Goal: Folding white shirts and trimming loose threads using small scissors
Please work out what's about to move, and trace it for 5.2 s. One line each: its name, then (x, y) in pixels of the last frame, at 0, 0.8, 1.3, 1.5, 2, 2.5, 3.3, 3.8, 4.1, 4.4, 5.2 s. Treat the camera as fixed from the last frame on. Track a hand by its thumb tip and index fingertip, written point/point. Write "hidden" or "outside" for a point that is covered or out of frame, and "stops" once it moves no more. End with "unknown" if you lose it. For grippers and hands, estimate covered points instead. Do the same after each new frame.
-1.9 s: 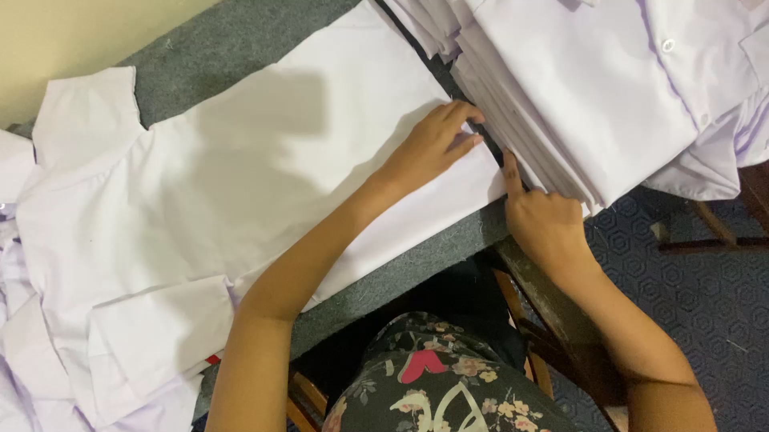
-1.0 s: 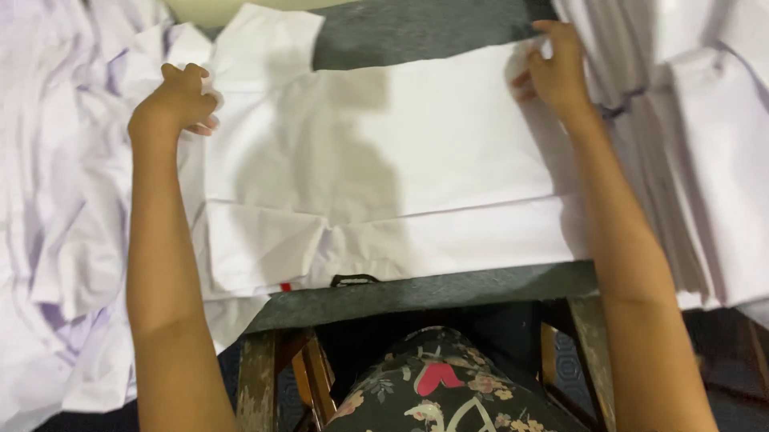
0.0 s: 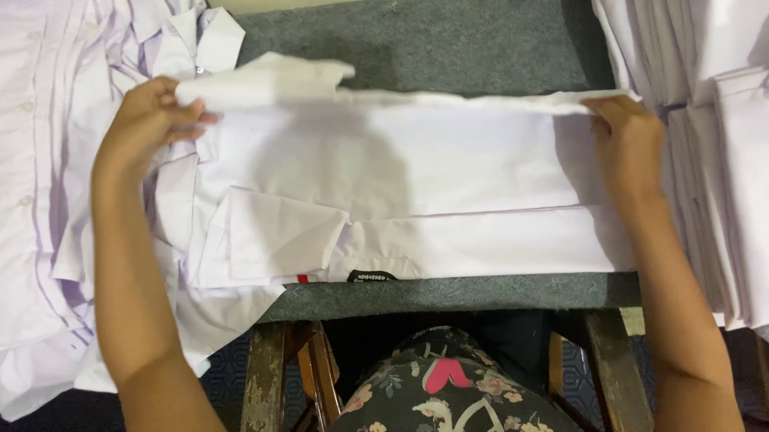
white short-sleeved shirt with badge: (402, 180) (405, 195) (407, 199) (408, 200) (406, 200) (413, 200) (412, 184) (420, 184) stops
left hand: (206, 107)/(193, 88) (245, 128)/(230, 147) (227, 215)/(237, 195) (197, 214)/(244, 228) (240, 124)/(232, 130) (261, 119)/(251, 125) (287, 105)/(269, 113) (444, 134)/(438, 92) (437, 133)/(437, 95) (432, 133)/(432, 94) (263, 101)/(260, 77)
right hand: (605, 125)/(585, 100) (577, 174)/(565, 152) (584, 171)/(577, 150) (587, 176)/(580, 161) (578, 188)/(575, 169) (605, 173)/(588, 138) (545, 91)/(565, 90) (433, 144)/(430, 116) (521, 118)/(518, 88) (559, 107)/(563, 74) (558, 109)/(562, 77)

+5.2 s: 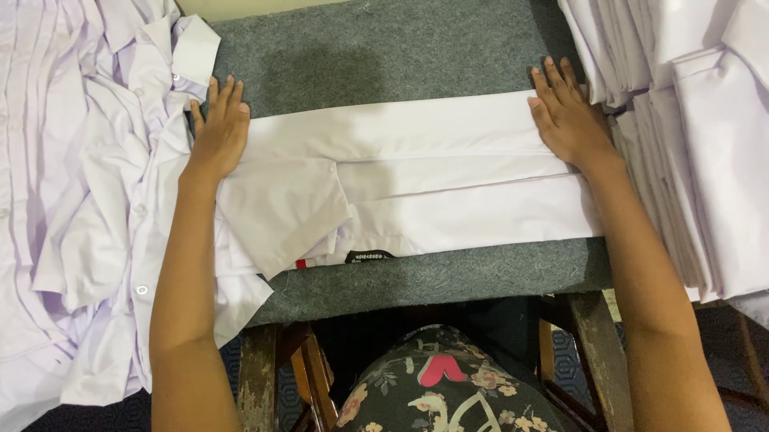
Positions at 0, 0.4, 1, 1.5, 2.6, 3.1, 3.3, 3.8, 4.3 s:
left hand: (243, 105)/(239, 83) (267, 121)/(276, 98) (160, 158)/(257, 122) (251, 156)/(261, 150) (240, 150)/(217, 141) (280, 154)/(262, 123) (290, 159)/(264, 124) (289, 160)/(262, 122) (335, 157)/(333, 118)
right hand: (533, 100)/(535, 69) (422, 136)/(410, 133) (326, 139)/(327, 135) (332, 139)/(334, 135) (322, 142)/(327, 115) (288, 174)/(282, 144) (315, 167)/(309, 134) (526, 114)/(532, 85) (538, 113)/(544, 84)

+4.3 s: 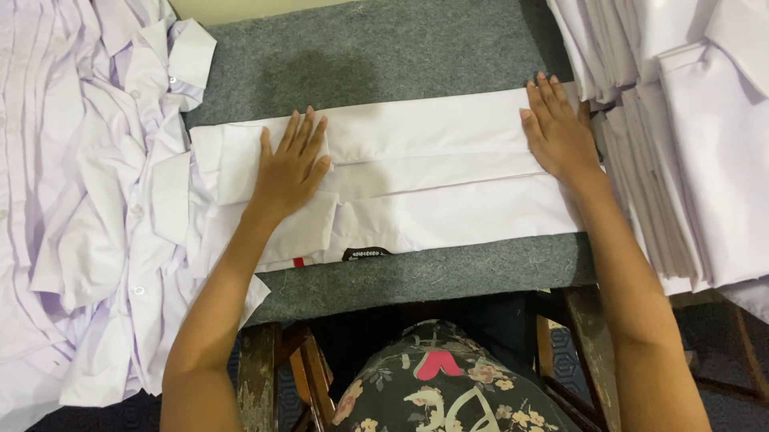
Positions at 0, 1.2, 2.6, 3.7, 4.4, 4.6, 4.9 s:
white short-sleeved shirt with badge: (390, 178) (390, 178) (380, 192) (348, 190) stops
left hand: (326, 156)/(324, 118) (543, 140)/(562, 125) (501, 85)/(502, 92) (492, 122)/(483, 109) (498, 129)/(481, 133) (452, 111)/(444, 99) (475, 105)/(460, 108)
right hand: (524, 111)/(530, 83) (578, 236)/(582, 216) (536, 240)/(558, 218) (466, 245)/(463, 192) (451, 252)/(465, 190) (473, 245)/(462, 192) (497, 225)/(471, 195)

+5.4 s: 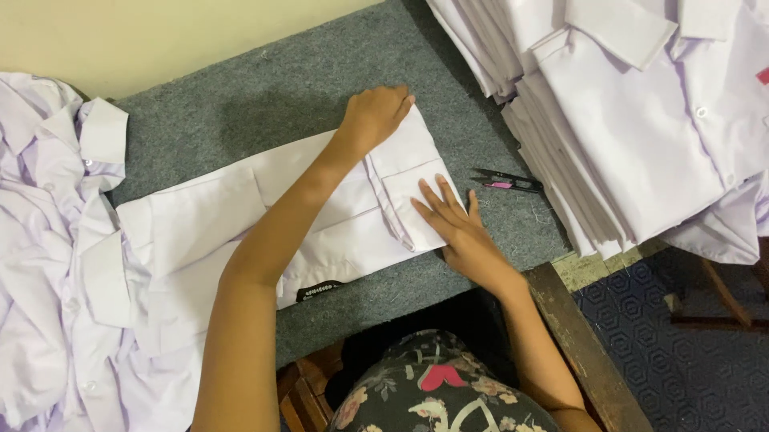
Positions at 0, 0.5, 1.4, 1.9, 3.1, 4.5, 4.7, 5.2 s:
left hand: (411, 96)/(398, 104) (420, 129)/(424, 106) (427, 178)/(434, 130) (426, 178)/(434, 130) (427, 160)/(428, 120) (410, 139)/(422, 119) (409, 140)/(421, 118) (418, 148)/(418, 112)
right hand: (459, 243)/(413, 200) (405, 234)/(405, 196) (403, 243)/(392, 215) (404, 282)/(395, 265) (429, 201)/(440, 208) (425, 185)/(431, 156) (413, 197)/(404, 185) (445, 186)/(447, 181)

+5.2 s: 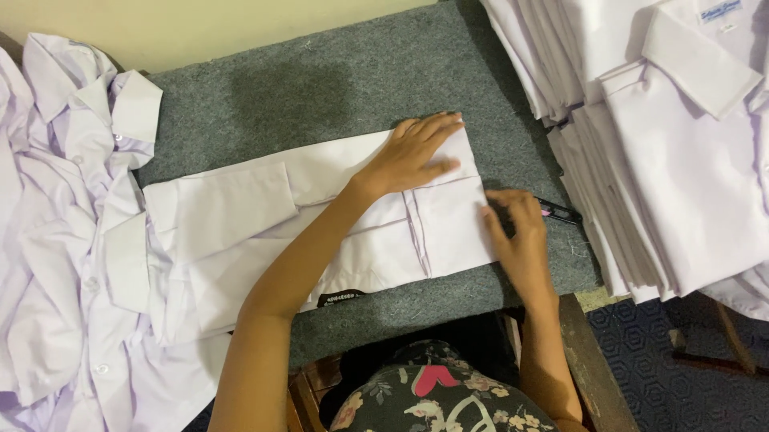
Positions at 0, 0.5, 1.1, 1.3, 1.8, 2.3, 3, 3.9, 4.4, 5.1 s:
white short-sleeved shirt with badge: (318, 226) (321, 224) (363, 213) (365, 209) (365, 213) (365, 213) (365, 213) (365, 213) (363, 212) (330, 218)
left hand: (459, 166)/(462, 127) (473, 111)/(462, 118) (532, 87)/(510, 96) (525, 91)/(516, 89) (510, 172)/(530, 146) (512, 176)/(532, 150) (512, 178)/(532, 150) (511, 166)/(528, 147) (514, 103)/(504, 105) (415, 76)/(411, 81)
right hand: (483, 210)/(486, 204) (470, 162)/(468, 178) (521, 153)/(526, 164) (520, 160)/(539, 150) (471, 224)/(483, 191) (488, 289)/(480, 269) (557, 247)/(556, 246) (592, 285)/(553, 289) (528, 244)/(554, 247) (457, 255)/(457, 241)

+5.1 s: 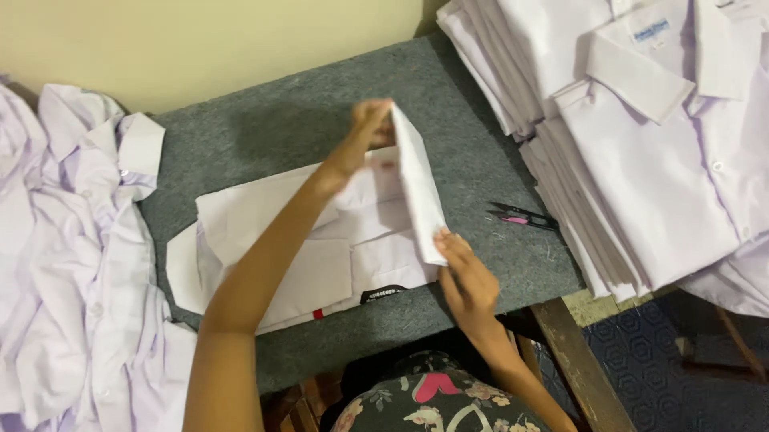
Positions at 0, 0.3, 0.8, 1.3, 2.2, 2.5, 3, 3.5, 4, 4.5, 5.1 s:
white short-sleeved shirt with badge: (318, 234) (314, 230) (305, 220) (277, 237) (299, 231) (385, 209) (412, 208) stops
left hand: (386, 100)/(386, 105) (385, 188)/(374, 159) (288, 188)/(276, 159) (212, 227)/(205, 205) (207, 271)/(194, 268) (299, 166)/(302, 156) (322, 134)/(315, 142) (344, 193)/(320, 161) (336, 156)/(327, 155) (331, 146)/(319, 140) (336, 153)/(321, 150)
right hand: (437, 261)/(435, 247) (383, 276)/(368, 267) (433, 213)/(422, 210) (329, 184)/(315, 181) (338, 182)/(356, 177) (455, 234)/(468, 232) (485, 182)/(491, 183) (460, 135)/(473, 135) (464, 139)/(464, 153) (460, 141)/(468, 155) (447, 145)/(457, 130)

